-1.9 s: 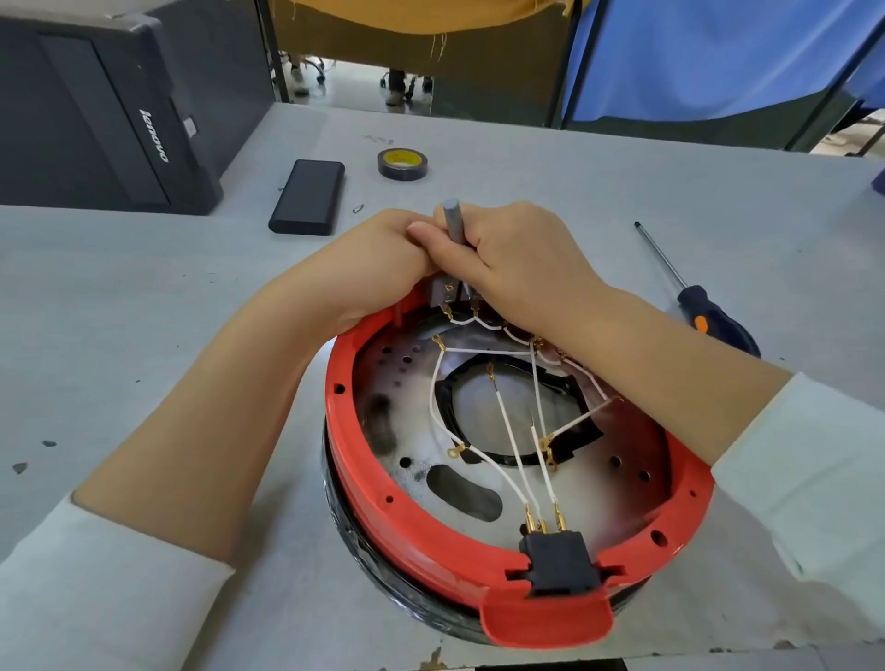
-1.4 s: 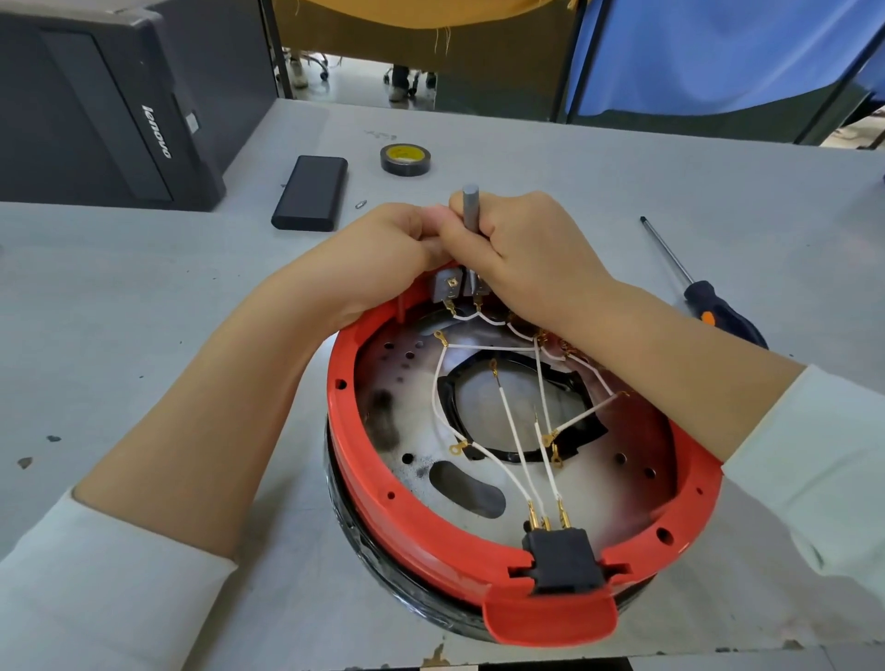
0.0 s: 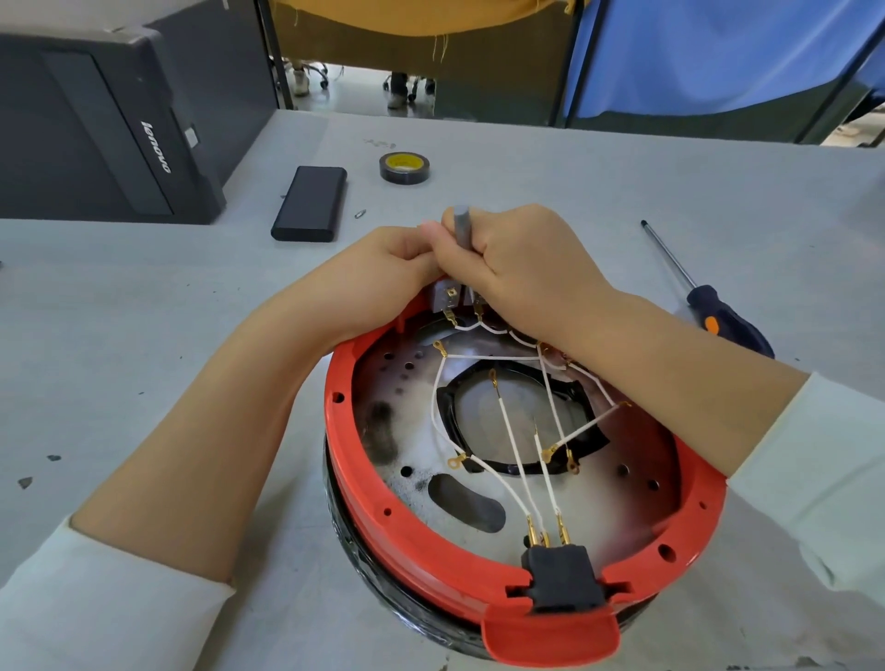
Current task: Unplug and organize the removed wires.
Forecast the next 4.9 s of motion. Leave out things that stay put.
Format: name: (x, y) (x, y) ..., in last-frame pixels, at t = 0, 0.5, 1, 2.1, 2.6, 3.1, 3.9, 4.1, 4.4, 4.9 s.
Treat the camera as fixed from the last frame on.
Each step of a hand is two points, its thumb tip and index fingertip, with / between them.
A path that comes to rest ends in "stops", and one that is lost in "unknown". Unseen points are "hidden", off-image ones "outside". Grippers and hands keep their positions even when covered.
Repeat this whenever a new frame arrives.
round red and black cooker base: (517, 461) (519, 462) (518, 453) (512, 450) (511, 449) (510, 450) (515, 449) (516, 447) (518, 451) (542, 472)
slim silver precision screwdriver: (466, 249) (459, 238) (539, 257) (526, 248) (521, 242) (522, 238) (520, 243) (515, 254) (524, 251) (540, 244)
short white wire harness with brass terminals: (531, 344) (533, 338) (534, 344) (534, 344) (534, 344) (534, 344) (527, 360) (519, 369) (525, 365) (546, 380)
left hand: (458, 248)/(481, 280) (453, 250)/(476, 272) (460, 248)/(494, 253) (459, 247)/(494, 252) (459, 248)/(490, 252) (460, 250)/(490, 255) (462, 247)/(494, 251) (461, 248)/(493, 252) (463, 243)/(479, 254) (479, 251)/(444, 296)
right hand: (422, 225)/(471, 259) (416, 210)/(464, 257) (484, 233)/(530, 263) (488, 229)/(521, 250) (491, 237)/(513, 257) (499, 239)/(521, 259) (495, 226)/(525, 243) (489, 237)/(523, 255) (506, 239)/(535, 251) (496, 230)/(538, 248)

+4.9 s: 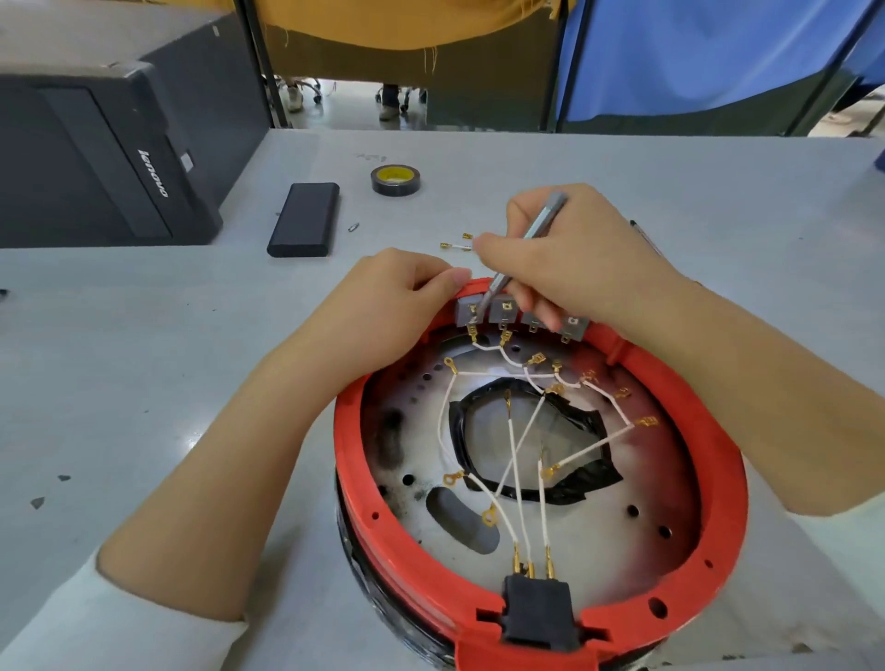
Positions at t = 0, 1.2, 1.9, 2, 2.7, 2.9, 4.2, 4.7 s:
slim silver precision screwdriver: (523, 252) (509, 265) (491, 281) (494, 279) (485, 290) (509, 270) (544, 328) (622, 212)
short white wire harness with brass terminals: (535, 383) (535, 383) (535, 384) (536, 385) (533, 389) (533, 392) (538, 397) (566, 302)
left hand: (466, 260)/(434, 305) (467, 260)/(438, 309) (457, 262)/(431, 323) (463, 259)/(429, 315) (451, 264)/(432, 321) (468, 259)/(422, 312) (465, 263)/(432, 307) (468, 261)/(438, 302)
right hand: (480, 240)/(520, 256) (477, 249)/(513, 269) (447, 251)/(501, 280) (450, 248)/(504, 278) (447, 259)/(495, 289) (467, 232)/(520, 270) (512, 373)/(525, 362) (551, 260)/(599, 238)

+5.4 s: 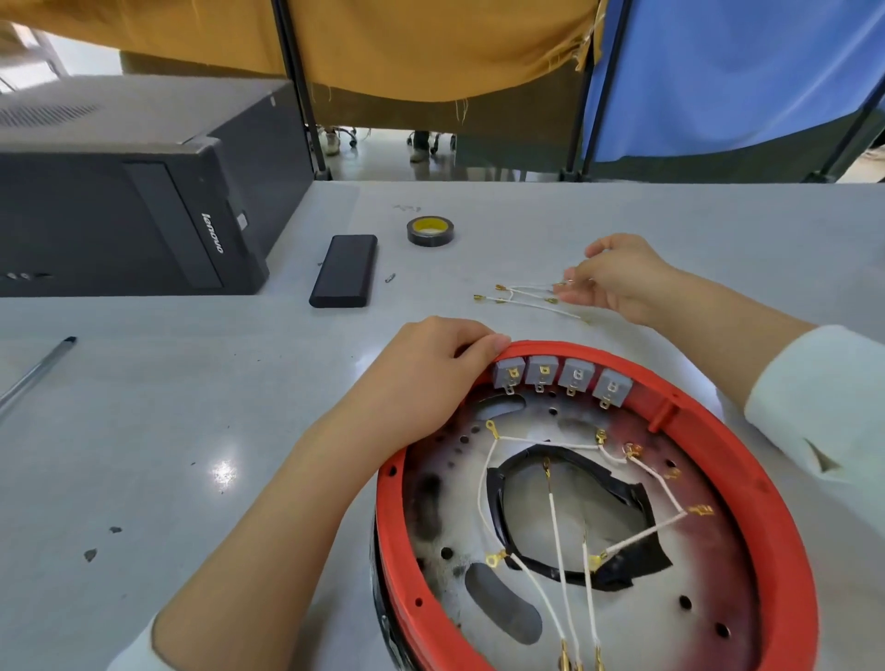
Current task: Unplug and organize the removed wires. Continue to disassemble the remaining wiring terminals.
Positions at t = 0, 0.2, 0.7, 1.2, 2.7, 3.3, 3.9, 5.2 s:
round red and black cooker base: (588, 528) (588, 531) (577, 545) (520, 451) (567, 520) stops
slim silver precision screwdriver: (607, 271) (598, 268) (543, 330) hidden (621, 304) (603, 322) (603, 318) (598, 310)
short white wire harness with brass terminals: (556, 289) (554, 296) (571, 304) stops
left hand: (502, 328)/(493, 362) (503, 326)/(495, 362) (497, 322)/(499, 341) (451, 318)/(436, 290) (528, 316)/(517, 349) (527, 318)/(517, 354) (531, 319)/(519, 364) (529, 320)/(511, 364)
right hand: (573, 280)/(582, 255) (570, 289)/(570, 277) (488, 359)/(527, 342) (605, 344)/(658, 363) (576, 256)/(564, 327) (553, 301)/(597, 326) (556, 296)/(601, 319) (554, 290)/(598, 315)

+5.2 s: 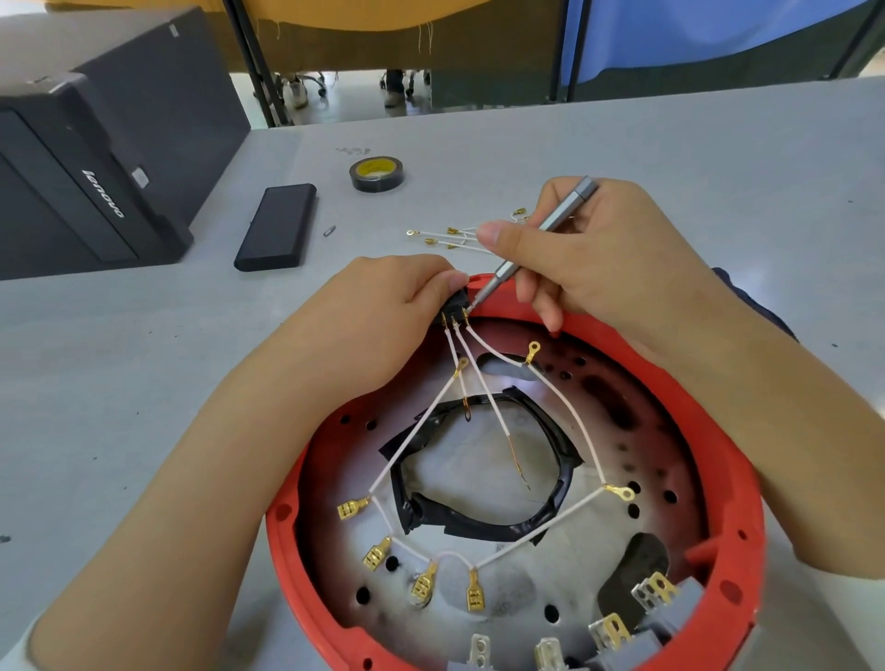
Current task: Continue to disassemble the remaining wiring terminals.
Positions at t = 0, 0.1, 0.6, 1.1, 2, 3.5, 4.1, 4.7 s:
slim silver precision screwdriver: (534, 242) (533, 241) (532, 243) (518, 261) (527, 246) (531, 242) stops
left hand: (460, 262)/(440, 316) (458, 260)/(438, 314) (461, 261)/(445, 312) (460, 261)/(442, 315) (458, 261)/(456, 300) (459, 259)/(436, 316) stops
right hand: (480, 222)/(534, 248) (478, 221)/(532, 247) (481, 219)/(525, 254) (459, 248)/(503, 278) (468, 230)/(517, 252) (476, 218)/(521, 248) (483, 211)/(532, 251) (478, 219)/(523, 247)

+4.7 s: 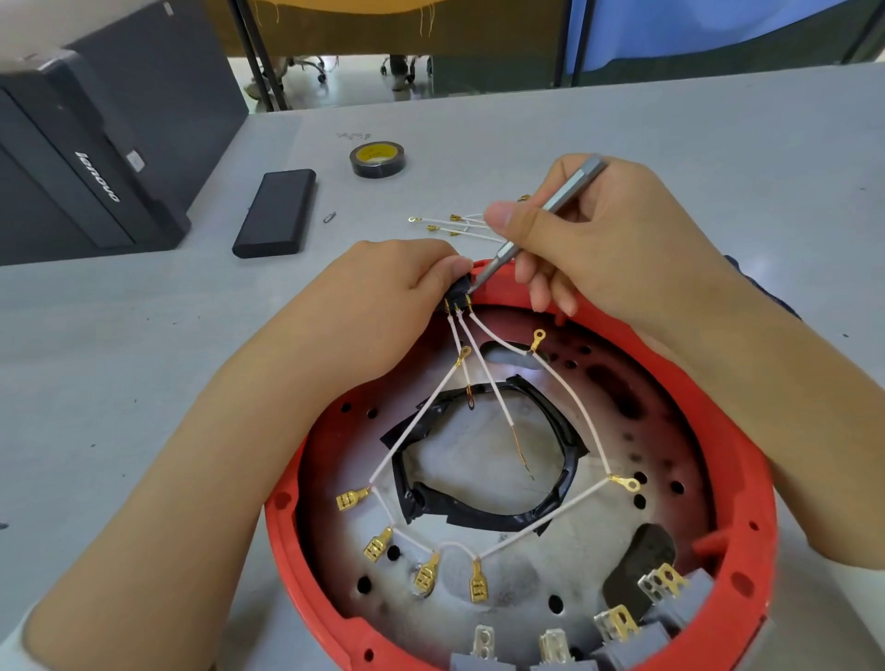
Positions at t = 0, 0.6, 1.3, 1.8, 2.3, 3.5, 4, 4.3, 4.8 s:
slim silver precision screwdriver: (538, 224) (529, 220) (532, 217) (510, 208) (514, 218) (525, 216) (519, 223) (526, 213) (523, 214)
right hand: (483, 202)/(529, 232) (479, 192)/(514, 252) (484, 187)/(522, 228) (455, 185)/(498, 243) (466, 192)/(503, 234) (478, 190)/(516, 225) (471, 202)/(509, 234) (479, 191)/(513, 224) (481, 195)/(513, 230)

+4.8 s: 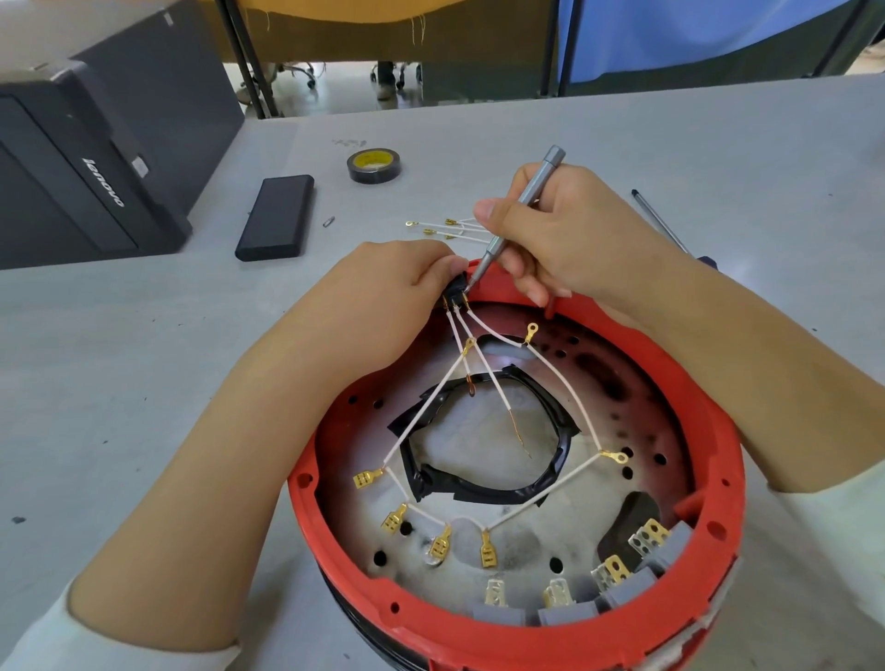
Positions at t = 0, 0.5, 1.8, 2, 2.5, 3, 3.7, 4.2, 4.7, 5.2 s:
slim silver precision screwdriver: (516, 217) (517, 218) (513, 222) (516, 220) (515, 216) (521, 230) (512, 224) (515, 223) (543, 182) (543, 320)
long white wire harness with brass ring and spade terminals: (541, 495) (540, 494) (539, 496) (543, 494) (544, 495) (544, 495) (542, 496) (544, 539) (547, 537) (552, 535)
left hand: (457, 243)/(441, 289) (457, 242)/(442, 286) (456, 243)/(436, 293) (456, 242)/(437, 290) (459, 243)/(435, 292) (459, 242)/(440, 289) (457, 243)/(438, 289) (457, 244)/(436, 291) (458, 245)/(445, 286) (455, 247)/(457, 273)
right hand: (477, 200)/(507, 233) (478, 202)/(511, 230) (464, 204)/(501, 237) (472, 200)/(507, 233) (477, 197)/(510, 228) (483, 207)/(520, 233) (466, 208)/(499, 256) (474, 200)/(513, 229) (469, 174)/(459, 205) (555, 390)/(532, 377)

